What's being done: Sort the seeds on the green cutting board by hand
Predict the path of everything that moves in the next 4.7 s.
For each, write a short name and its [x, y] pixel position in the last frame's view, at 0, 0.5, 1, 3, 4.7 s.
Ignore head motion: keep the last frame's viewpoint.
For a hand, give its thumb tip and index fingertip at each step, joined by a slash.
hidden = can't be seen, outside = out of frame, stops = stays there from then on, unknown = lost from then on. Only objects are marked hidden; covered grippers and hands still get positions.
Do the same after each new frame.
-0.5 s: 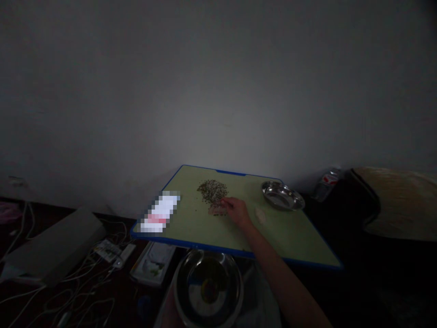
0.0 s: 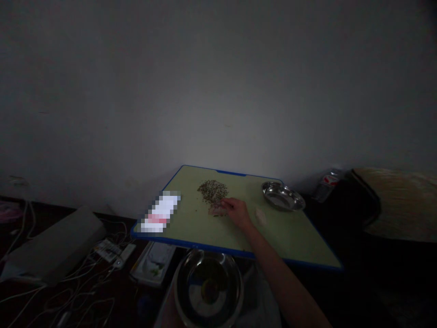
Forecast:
small clear plastic scraper: [217, 209] [217, 208] [217, 209] [210, 205] [243, 217]
left hand: [201, 286]/[200, 264] [202, 282]/[201, 261] [193, 284]/[199, 269] [176, 281]/[191, 275] [191, 263]/[193, 249]
right hand: [222, 204]/[217, 204] [222, 204]/[217, 204] [222, 204]/[216, 205] [215, 202]/[212, 202] [251, 213]/[245, 215]

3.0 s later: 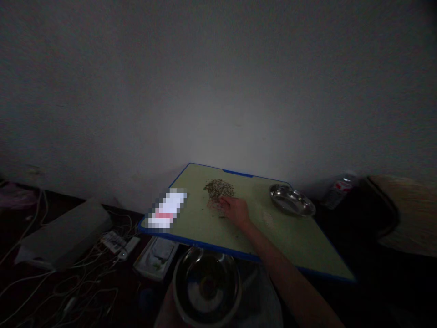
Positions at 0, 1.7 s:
small clear plastic scraper: [215, 204] [249, 218]
left hand: [179, 278]/[193, 272] [196, 261]/[197, 248]
right hand: [221, 202]/[217, 201] [257, 215]/[251, 216]

